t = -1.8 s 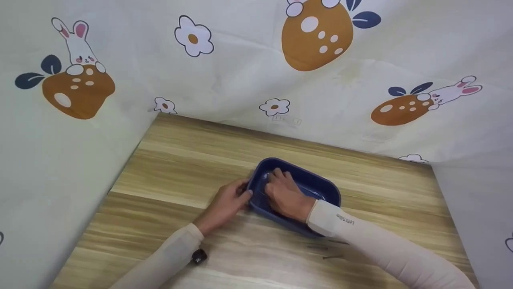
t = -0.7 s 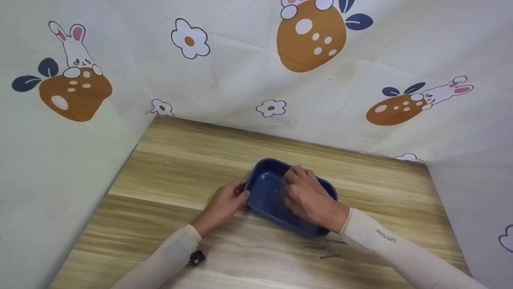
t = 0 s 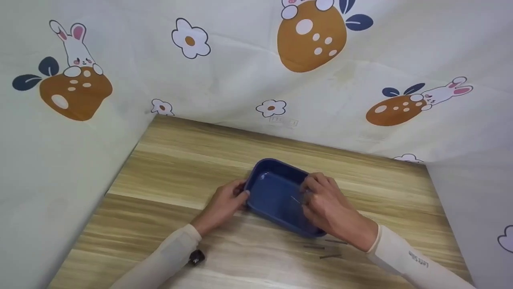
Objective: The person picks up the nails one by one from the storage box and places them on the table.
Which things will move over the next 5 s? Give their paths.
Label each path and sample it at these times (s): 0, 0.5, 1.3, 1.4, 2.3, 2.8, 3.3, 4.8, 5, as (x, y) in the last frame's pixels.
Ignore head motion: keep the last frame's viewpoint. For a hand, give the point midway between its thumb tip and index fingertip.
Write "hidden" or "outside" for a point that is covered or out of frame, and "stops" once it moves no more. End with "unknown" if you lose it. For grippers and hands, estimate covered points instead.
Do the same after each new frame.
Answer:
thin metal nail: (297, 200) (307, 205) (319, 227) (320, 230) (326, 252) (328, 259) (327, 259) (330, 262) (330, 262)
right hand: (303, 206) (314, 213) (324, 235) (324, 238) (327, 259) (329, 262) (328, 261) (330, 216) (326, 212)

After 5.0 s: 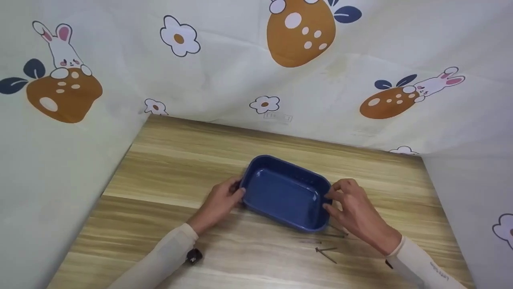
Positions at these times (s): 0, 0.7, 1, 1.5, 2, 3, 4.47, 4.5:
right hand: (322, 206) (313, 199) (311, 197) (307, 195) stops

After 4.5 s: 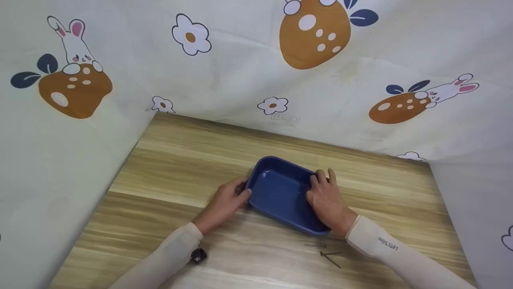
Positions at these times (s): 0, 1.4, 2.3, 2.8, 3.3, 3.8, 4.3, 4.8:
thin metal nail: hidden hidden (330, 196) (339, 202) (343, 201) (346, 209) (347, 213) (347, 215)
right hand: (312, 197) (314, 200) (329, 205) (340, 209) (346, 213) (348, 220) (350, 223) (352, 223)

